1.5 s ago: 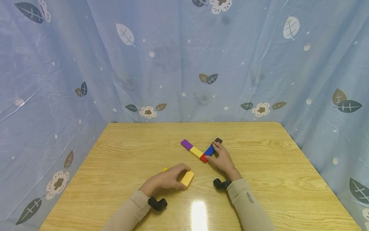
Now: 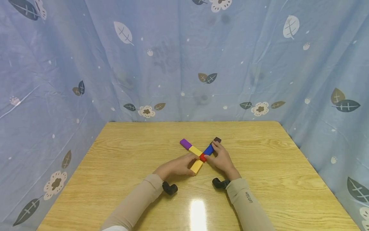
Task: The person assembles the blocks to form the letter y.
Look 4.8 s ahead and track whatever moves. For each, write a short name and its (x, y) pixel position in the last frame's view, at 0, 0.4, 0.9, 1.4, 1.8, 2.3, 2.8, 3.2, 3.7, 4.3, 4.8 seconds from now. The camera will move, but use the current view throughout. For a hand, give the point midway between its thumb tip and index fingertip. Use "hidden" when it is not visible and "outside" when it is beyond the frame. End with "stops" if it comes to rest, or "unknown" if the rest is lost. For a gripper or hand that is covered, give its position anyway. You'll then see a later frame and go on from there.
left hand: (198, 167) (199, 166) (200, 166) (199, 165) (189, 164) (175, 166) (170, 170) (168, 173) stops

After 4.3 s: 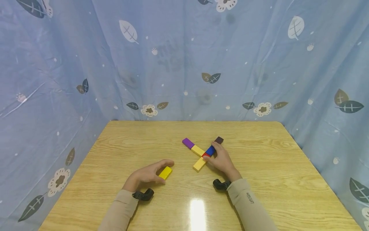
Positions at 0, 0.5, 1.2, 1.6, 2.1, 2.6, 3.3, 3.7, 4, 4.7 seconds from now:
bright yellow block: (165, 174) (165, 174) (166, 175) (166, 175) (167, 172) (175, 170) (189, 172) (189, 173) stops
left hand: (171, 173) (170, 174) (169, 177) (169, 178) (171, 174) (179, 171) (192, 173) stops

